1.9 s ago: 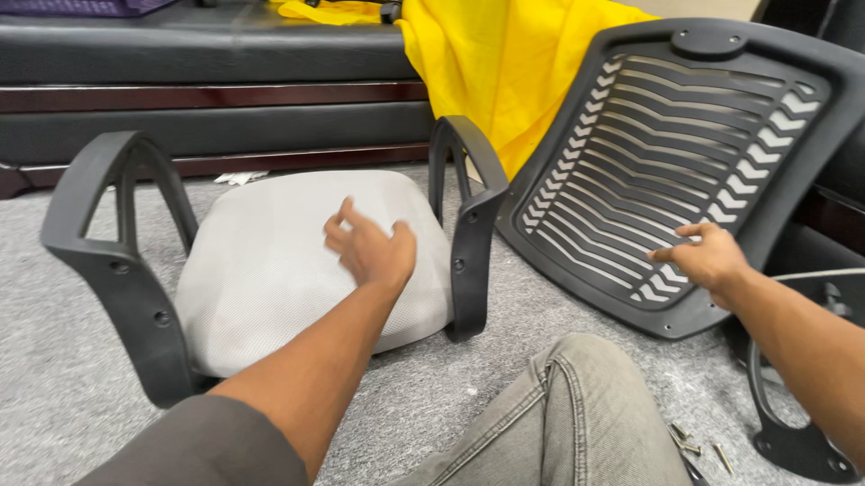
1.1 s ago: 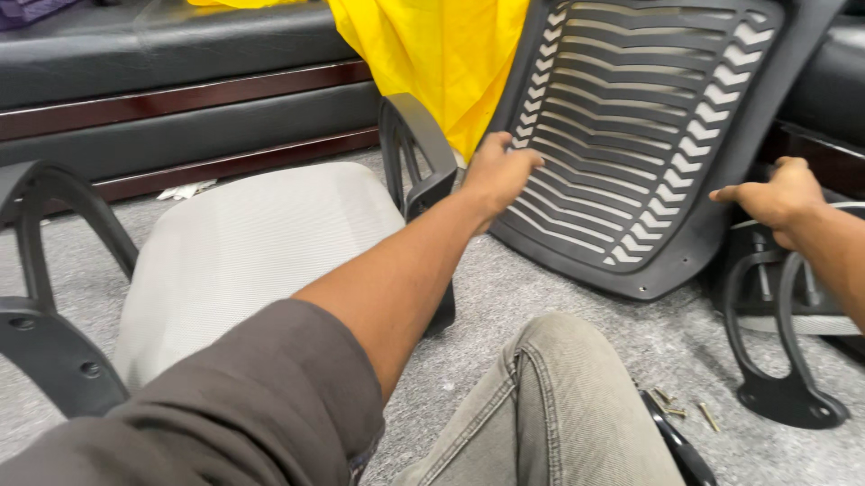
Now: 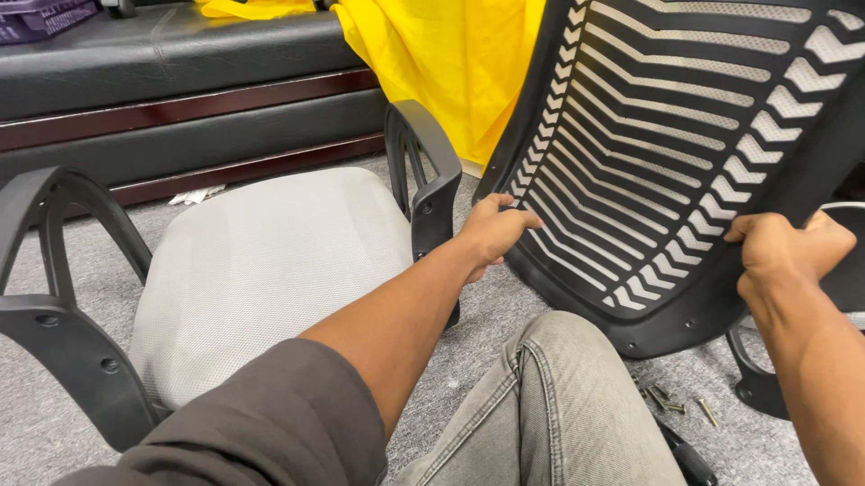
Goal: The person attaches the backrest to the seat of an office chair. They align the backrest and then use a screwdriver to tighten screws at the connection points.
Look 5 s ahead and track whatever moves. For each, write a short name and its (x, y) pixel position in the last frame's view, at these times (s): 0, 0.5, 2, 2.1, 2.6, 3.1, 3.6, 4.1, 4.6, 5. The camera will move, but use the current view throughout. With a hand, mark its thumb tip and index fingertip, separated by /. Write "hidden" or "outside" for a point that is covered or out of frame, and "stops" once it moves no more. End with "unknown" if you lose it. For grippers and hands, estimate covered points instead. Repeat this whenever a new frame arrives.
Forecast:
black slatted chair backrest: (669, 135) (752, 97) (316, 23) (295, 13) (226, 29) (251, 32) (245, 80) (249, 98) stops
gray chair seat with black armrests: (270, 270) (270, 270) (270, 270) (270, 270) (270, 270) (288, 321) (118, 462) stops
left hand: (536, 222)/(510, 199) (542, 221)/(496, 203) (200, 254)/(209, 298) (192, 255)/(208, 300) (173, 249)/(205, 280) (163, 240)/(179, 288) (174, 276)/(205, 302) (180, 288)/(209, 314) (189, 287)/(222, 308) (187, 297)/(197, 345)
right hand: (738, 232)/(765, 224) (840, 244)/outside (500, 102)/(528, 44) (479, 127)/(524, 68) (428, 274)/(473, 253) (430, 275)/(462, 268) (391, 257)/(409, 256) (377, 242)/(401, 199) (417, 153)/(471, 111) (411, 140)/(469, 122)

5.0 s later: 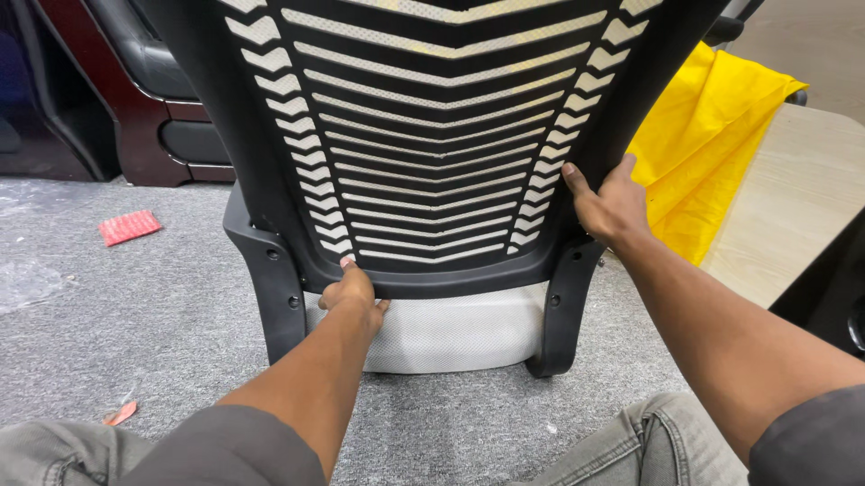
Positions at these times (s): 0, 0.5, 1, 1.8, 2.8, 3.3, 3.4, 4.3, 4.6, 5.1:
black slatted chair backrest: (439, 115) (456, 117) (450, 118) (441, 134) (448, 133) (449, 136) (457, 140) (460, 140) (456, 148) (450, 167)
gray chair seat with black armrests: (435, 313) (435, 313) (435, 313) (435, 313) (435, 313) (424, 336) (429, 338) (443, 357) (449, 354) (445, 329)
left hand: (342, 260)/(333, 303) (300, 179)/(232, 176) (287, 165)/(254, 167) (267, 155)/(260, 187) (316, 297)/(295, 298) (322, 306)/(308, 304) (328, 311)/(314, 308) (341, 342)/(294, 335) (345, 344)/(291, 337) (347, 329)/(300, 321)
right hand: (564, 168)/(621, 163) (567, 192)/(624, 192) (576, 183)/(610, 192) (587, 171)/(596, 185) (540, 303)/(555, 294) (548, 298)/(562, 287) (550, 295)/(565, 283) (561, 355)/(590, 305) (552, 355)/(587, 301) (541, 345)/(576, 291)

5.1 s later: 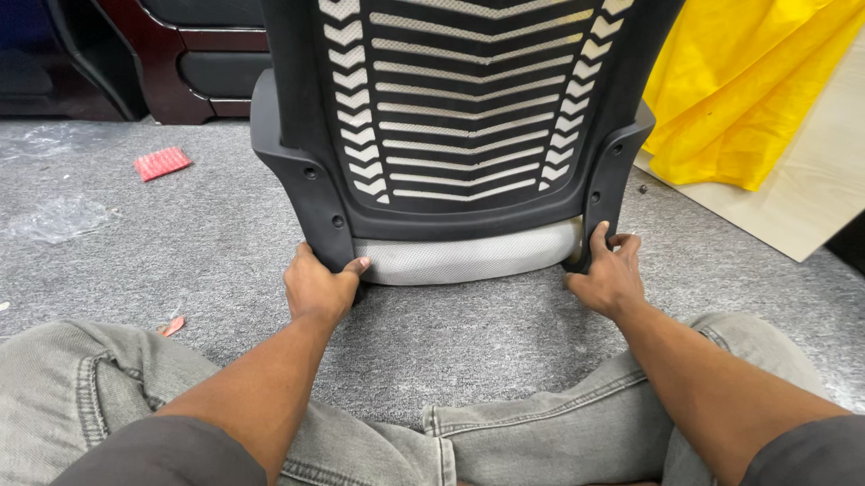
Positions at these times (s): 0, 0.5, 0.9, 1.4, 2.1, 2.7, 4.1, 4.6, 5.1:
black slatted chair backrest: (473, 74) (476, 80) (483, 66) (483, 56) stops
small metal screw: hidden hidden hidden hidden hidden hidden (818, 403) (851, 311) (824, 289)
left hand: (368, 263)/(321, 256) (373, 257)/(321, 249) (368, 268)/(321, 262) (443, 295)/(424, 315) (685, 259)/(667, 264) outside/(854, 287) (859, 308)/(850, 301) (846, 301)/(838, 285) (836, 294)/(835, 285)
right hand: (568, 280)/(608, 224) (568, 275)/(608, 220) (574, 279)/(592, 235) (603, 287)/(615, 247) (767, 299)/(776, 266) (853, 402)/(851, 377) (820, 401)/(819, 393) outside (831, 349)/(830, 348)

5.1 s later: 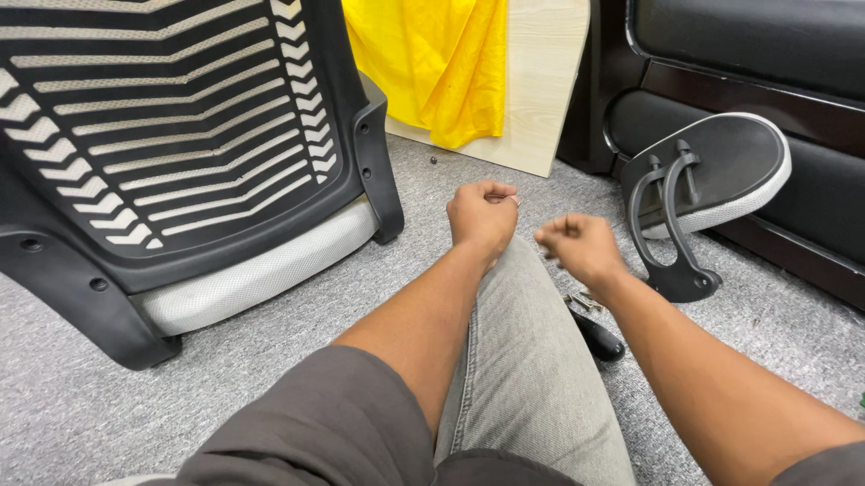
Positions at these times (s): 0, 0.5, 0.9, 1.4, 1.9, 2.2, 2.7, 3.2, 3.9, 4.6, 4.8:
black slatted chair backrest: (169, 88) (169, 88) (169, 88) (169, 88) (169, 88) (169, 88) (169, 88) (169, 88) (182, 104) (181, 115) (178, 115)
black-handled screwdriver: (584, 325) (583, 322) (503, 210) (365, 219) (301, 278) (285, 278) (241, 277) (223, 273) (207, 277) (186, 295) (184, 295)
small metal screw: (506, 198) (475, 198) (389, 205) (317, 215) (291, 259) (283, 268) (272, 282) (257, 277) (245, 278) (224, 297) (224, 296)
small metal washer: hidden hidden (478, 160) (321, 196) (275, 290) (248, 345) stops
left hand: (511, 199)/(512, 193) (474, 196)/(470, 192) (386, 205)/(385, 200) (309, 217)/(318, 211) (281, 256)/(284, 245) (275, 267)/(281, 263) (267, 281)/(273, 280) (144, 291)/(118, 289) (119, 278)/(110, 274) (87, 264)/(157, 284) (74, 260)/(150, 273)
right hand: (537, 238)/(540, 239) (556, 299)/(565, 291) (515, 216)/(523, 207) (415, 218)/(410, 209) (356, 270)/(354, 269) (330, 276)/(335, 269) (273, 291)/(278, 283) (258, 287)/(266, 276) (243, 286)/(249, 280) (225, 303)/(228, 299) (223, 303)/(230, 300)

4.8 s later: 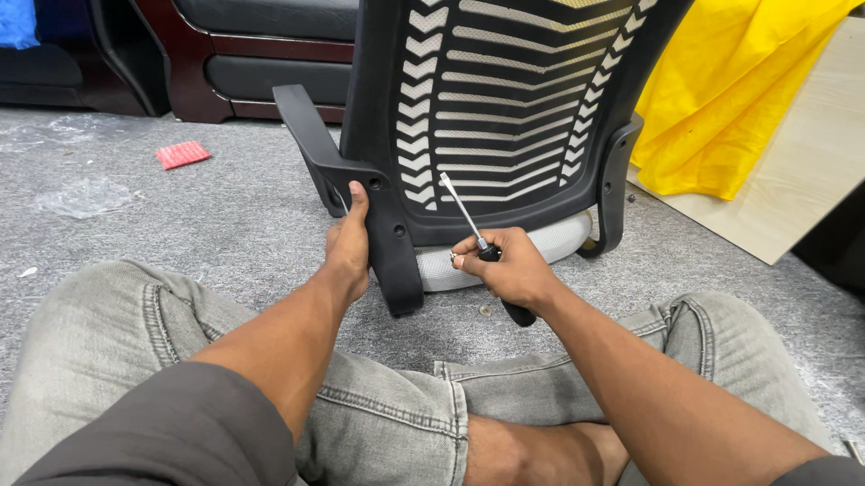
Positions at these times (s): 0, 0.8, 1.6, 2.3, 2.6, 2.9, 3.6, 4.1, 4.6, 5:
black slatted chair backrest: (503, 85) (507, 60) (543, 25) (540, 27) (539, 29) (539, 28) (534, 57) (539, 55) (543, 50) (534, 54)
gray chair seat with black armrests: (497, 251) (491, 237) (513, 236) (498, 235) (498, 235) (502, 237) (521, 260) (524, 256) (520, 262) (519, 262)
black-handled screwdriver: (487, 250) (479, 208) (471, 135) (449, 126) (446, 127) (440, 133) (429, 207) stops
small metal screw: (454, 255) (439, 211) (423, 128) (401, 128) (404, 134) (403, 144) (393, 207) stops
left hand: (356, 182)/(382, 211) (343, 129)/(357, 175) (378, 107)/(384, 159) (383, 120)/(392, 178) (384, 126)/(388, 187) (384, 137)/(390, 200) (368, 196)/(375, 223) (363, 140)/(355, 120) (373, 161)/(356, 159) (369, 147)/(353, 138)
right hand: (455, 262)/(455, 260) (441, 219)/(440, 216) (428, 133)/(426, 132) (405, 131)/(419, 137) (407, 134)/(422, 135) (409, 141)/(426, 149) (399, 202)/(414, 192) (397, 207)/(410, 204) stops

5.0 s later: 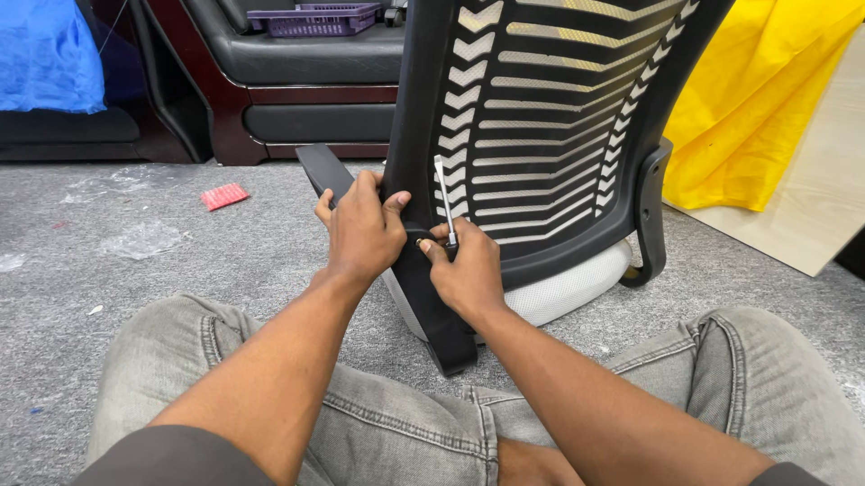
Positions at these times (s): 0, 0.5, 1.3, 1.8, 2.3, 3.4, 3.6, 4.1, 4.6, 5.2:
black slatted chair backrest: (545, 111) (543, 113) (545, 114) (537, 113) (545, 91) (554, 73) (554, 69) (554, 71) (553, 75) (535, 121)
gray chair seat with black armrests: (541, 293) (541, 291) (542, 294) (528, 298) (523, 284) (524, 282) (524, 279) (521, 281) (523, 284) (509, 289)
black-handled screwdriver: (453, 244) (450, 248) (456, 247) (493, 267) (489, 276) (474, 284) (469, 277) (471, 276) (466, 282) (464, 278)
left hand: (400, 191)/(386, 182) (405, 185)/(391, 184) (410, 264)/(393, 190) (413, 268)/(387, 201) (425, 268)/(383, 201) (426, 263)/(388, 201) (425, 264)/(387, 201) (426, 264)/(386, 203) (423, 262)/(385, 197) (427, 261)/(388, 193)
right hand: (423, 242)/(436, 240) (422, 242)/(434, 231) (425, 249)/(435, 237) (491, 282)/(483, 249) (491, 299)/(486, 270) (490, 300)/(487, 275) (488, 294)/(482, 270) (491, 287)/(485, 272) (481, 313)/(484, 289) (485, 293)/(476, 274)

